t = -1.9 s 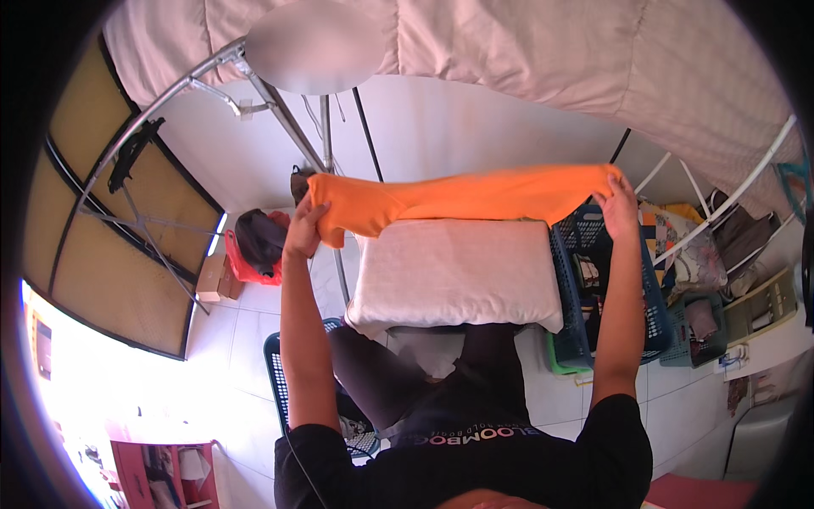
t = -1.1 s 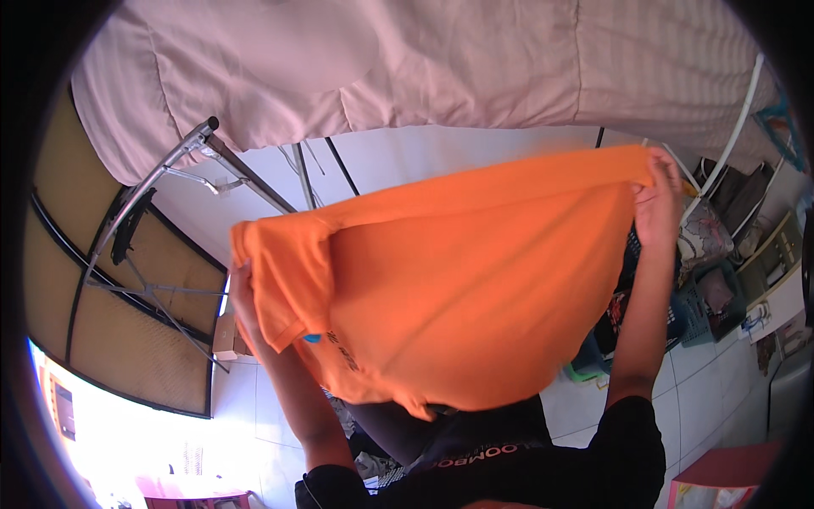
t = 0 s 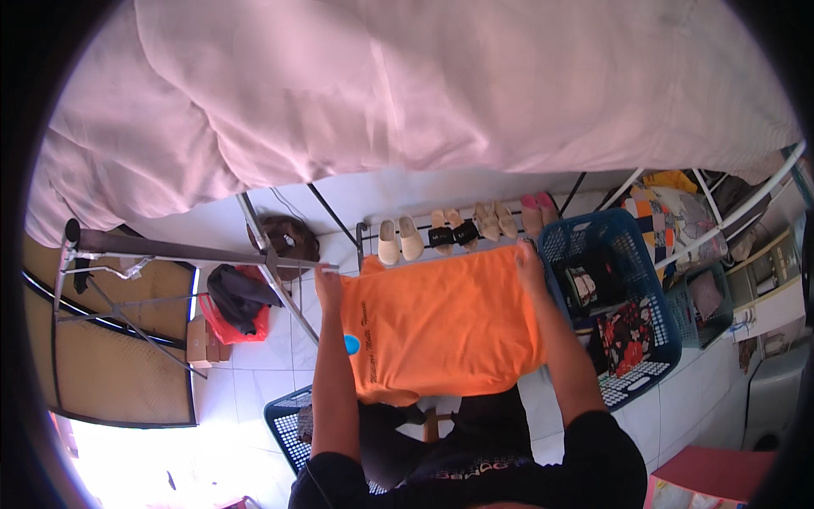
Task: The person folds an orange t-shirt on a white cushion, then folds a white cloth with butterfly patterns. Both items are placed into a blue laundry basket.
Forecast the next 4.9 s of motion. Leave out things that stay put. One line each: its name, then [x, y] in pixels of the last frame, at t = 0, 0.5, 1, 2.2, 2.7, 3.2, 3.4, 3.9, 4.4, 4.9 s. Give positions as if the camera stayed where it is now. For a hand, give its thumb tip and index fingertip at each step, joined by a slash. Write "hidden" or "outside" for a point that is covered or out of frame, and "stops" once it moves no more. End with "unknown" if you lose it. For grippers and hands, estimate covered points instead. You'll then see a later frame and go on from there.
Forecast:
left hand: [335, 270]/[324, 258] [342, 315]/[330, 302] [326, 339]/[333, 338] [384, 344]/[370, 324] [348, 366]/[321, 366] [325, 380]/[325, 379] [324, 383]/[328, 384] [325, 387]/[329, 386] [320, 376]/[323, 374] [322, 379]/[324, 377]
right hand: [511, 254]/[517, 238] [515, 300]/[522, 283] [518, 322]/[527, 306] [480, 333]/[485, 311] [547, 350]/[561, 341] [559, 347]/[564, 344] [544, 352]/[547, 352] [540, 355]/[546, 350] [549, 358]/[551, 358] [558, 356]/[559, 358]

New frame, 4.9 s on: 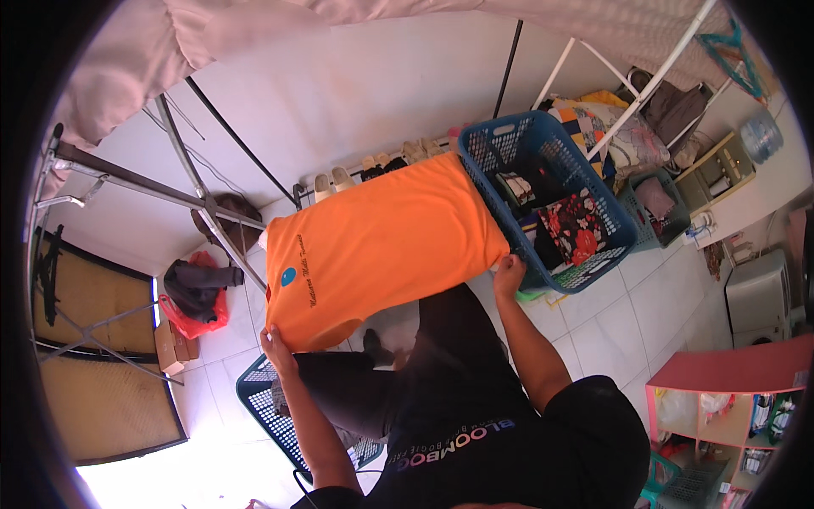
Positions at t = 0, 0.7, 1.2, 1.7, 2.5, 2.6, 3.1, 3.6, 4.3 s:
left hand: [271, 324]/[274, 323] [268, 327]/[271, 328] [282, 335]/[274, 332] [347, 249]/[332, 227] [287, 234]/[276, 228] [312, 222]/[298, 208] [312, 242]/[296, 227] [299, 331]/[290, 332] [306, 333]/[304, 334]
right hand: [505, 253]/[507, 256] [501, 256]/[511, 243] [498, 266]/[509, 253] [400, 221]/[401, 199] [415, 214]/[418, 191] [419, 214]/[421, 191] [436, 180]/[439, 162] [489, 262]/[498, 240] [500, 254]/[502, 253]

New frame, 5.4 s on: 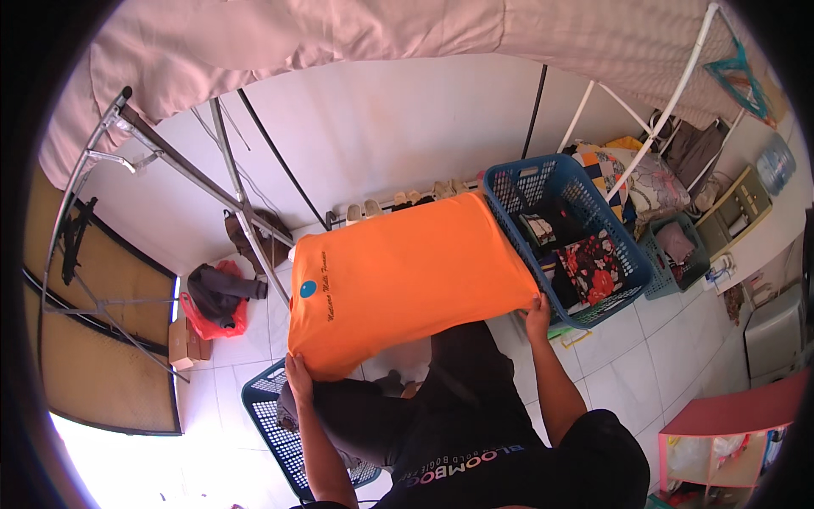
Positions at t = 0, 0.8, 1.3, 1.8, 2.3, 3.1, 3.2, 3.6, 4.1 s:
orange t-shirt: [410, 277] [402, 283] [396, 275] [392, 260] [400, 262] [395, 260] stops
left hand: [297, 354]/[296, 350] [301, 365]/[306, 360] [286, 349]/[281, 344] [298, 290]/[293, 289] [291, 304]/[296, 307] [311, 316]/[297, 307] [310, 330]/[296, 323] [300, 331]/[299, 331] [285, 331]/[284, 330]
right hand: [535, 293]/[532, 292] [518, 299]/[517, 292] [524, 267]/[530, 256] [487, 236]/[493, 231] [482, 252]/[479, 243] [481, 275]/[481, 257] [486, 286]/[483, 269] [502, 266]/[498, 257] [511, 257]/[509, 254]

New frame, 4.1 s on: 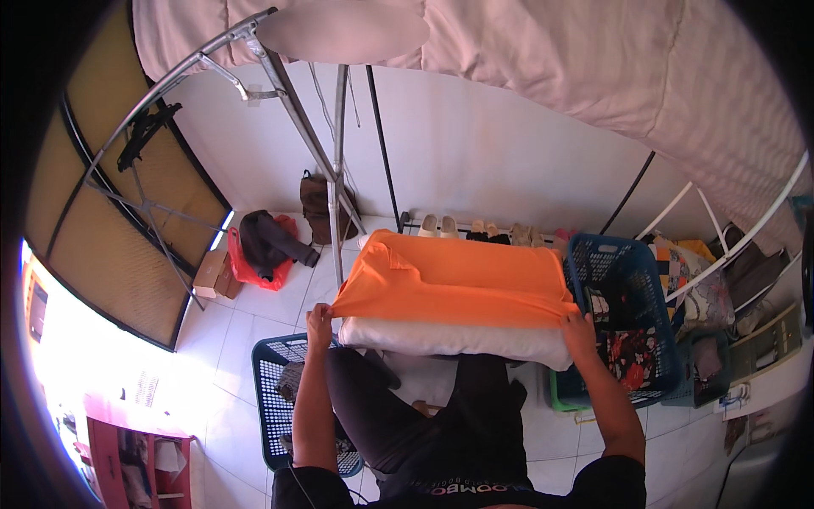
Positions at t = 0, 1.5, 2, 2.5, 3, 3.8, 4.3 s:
left hand: [330, 310]/[329, 308] [345, 324]/[340, 317] [391, 248]/[383, 241] [370, 272]/[368, 264] [371, 291]/[374, 280] [431, 290]/[433, 284] [445, 285]/[446, 271]
right hand: [567, 325]/[566, 322] [417, 244]/[422, 244] [419, 250]/[426, 247] [417, 273]/[417, 263] [431, 304]/[428, 291] [555, 306]/[552, 296] [510, 299]/[518, 281]

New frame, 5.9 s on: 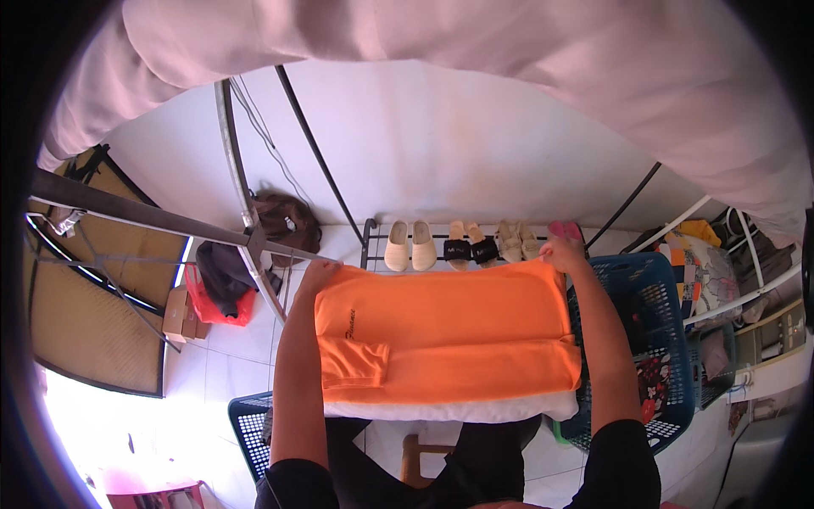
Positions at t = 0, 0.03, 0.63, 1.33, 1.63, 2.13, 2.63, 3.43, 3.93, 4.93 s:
orange t-shirt: [445, 333] [452, 334] [446, 336] [451, 330] [444, 331] [448, 329] [440, 326] [439, 351] stops
left hand: [332, 265]/[330, 265] [338, 264]/[336, 264] [343, 274]/[336, 271] [350, 263]/[341, 260] [342, 272]/[334, 268] [342, 240]/[340, 242] [328, 237]/[327, 238] [316, 340]/[310, 327] [322, 344]/[315, 329] [314, 348]/[310, 341]
right hand: [542, 257]/[543, 253] [547, 256]/[548, 254] [512, 276]/[509, 275] [528, 256]/[539, 257] [527, 251]/[535, 250] [537, 253]/[542, 252] [547, 250]/[550, 248] [566, 350]/[563, 343] [548, 355]/[548, 343] [389, 334]/[392, 315]

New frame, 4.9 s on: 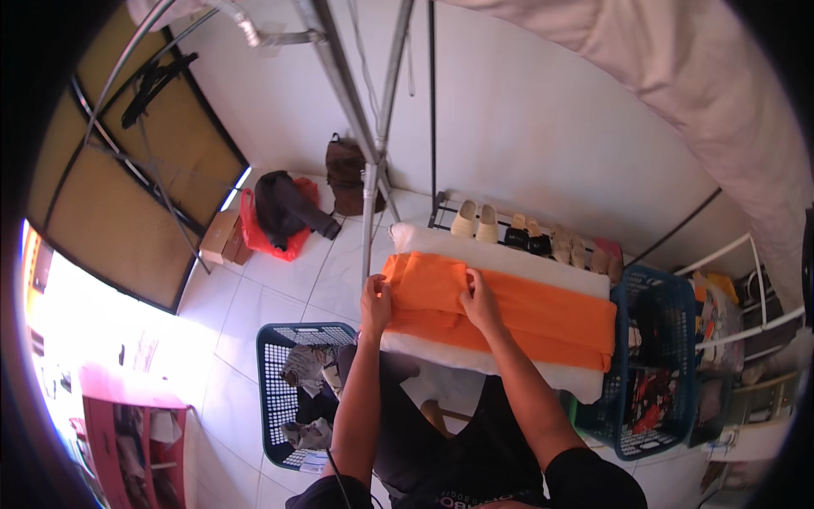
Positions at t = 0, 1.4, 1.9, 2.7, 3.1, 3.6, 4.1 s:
left hand: [386, 283]/[383, 277] [393, 280]/[387, 271] [407, 282]/[401, 277] [434, 303]/[427, 275] [443, 305]/[441, 274] [466, 317]/[467, 289] [552, 352]/[556, 333]
right hand: [462, 285]/[467, 270] [458, 288]/[463, 274] [461, 284]/[466, 272] [571, 313]/[582, 297] [592, 318]/[608, 306] [590, 330]/[608, 323] [588, 339]/[601, 322]

